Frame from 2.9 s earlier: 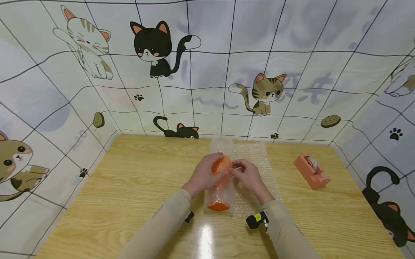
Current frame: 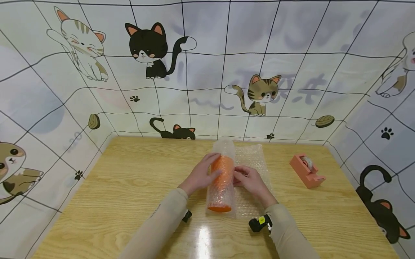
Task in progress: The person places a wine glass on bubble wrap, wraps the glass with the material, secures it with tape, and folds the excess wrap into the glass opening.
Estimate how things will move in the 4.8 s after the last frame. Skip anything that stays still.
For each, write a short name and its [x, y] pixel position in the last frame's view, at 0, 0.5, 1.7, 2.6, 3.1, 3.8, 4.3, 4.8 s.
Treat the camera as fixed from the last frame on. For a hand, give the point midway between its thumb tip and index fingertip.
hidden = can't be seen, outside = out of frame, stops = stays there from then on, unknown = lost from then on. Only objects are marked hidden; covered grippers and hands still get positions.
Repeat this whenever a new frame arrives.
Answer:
orange wine glass: [221, 184] [224, 184] [229, 185] [233, 186] [236, 186] stops
clear bubble wrap sheet: [237, 181] [237, 180] [240, 181] [243, 181] stops
right hand: [235, 171] [237, 172] [242, 168] [245, 168] [246, 169] [248, 170] [250, 172] [253, 170]

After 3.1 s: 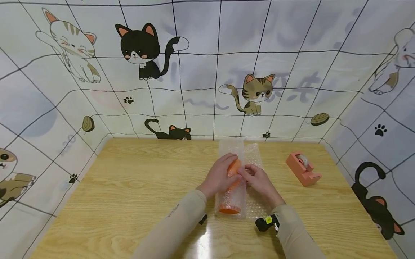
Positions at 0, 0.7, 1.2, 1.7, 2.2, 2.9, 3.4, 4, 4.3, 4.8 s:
left hand: [242, 166] [229, 163] [230, 165] [232, 166] unknown
right hand: [242, 169] [244, 170] [245, 171] [249, 169] [250, 169] [252, 168] [253, 169] [253, 172] stops

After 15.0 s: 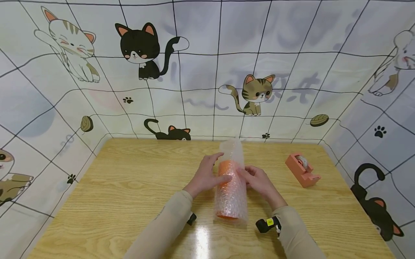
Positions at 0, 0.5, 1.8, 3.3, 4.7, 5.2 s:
right hand: [241, 169] [243, 170] [275, 173] [317, 173] [312, 175] [312, 175]

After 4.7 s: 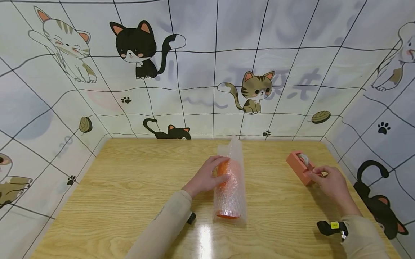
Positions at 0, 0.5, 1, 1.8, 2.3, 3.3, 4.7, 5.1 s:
strip of clear tape: hidden [308, 166] [310, 165] [314, 168] [316, 172] [317, 177] [317, 179] [317, 181]
right hand: [314, 173] [314, 173] [317, 168] [322, 169] [324, 172] [322, 176] [318, 179] [319, 184]

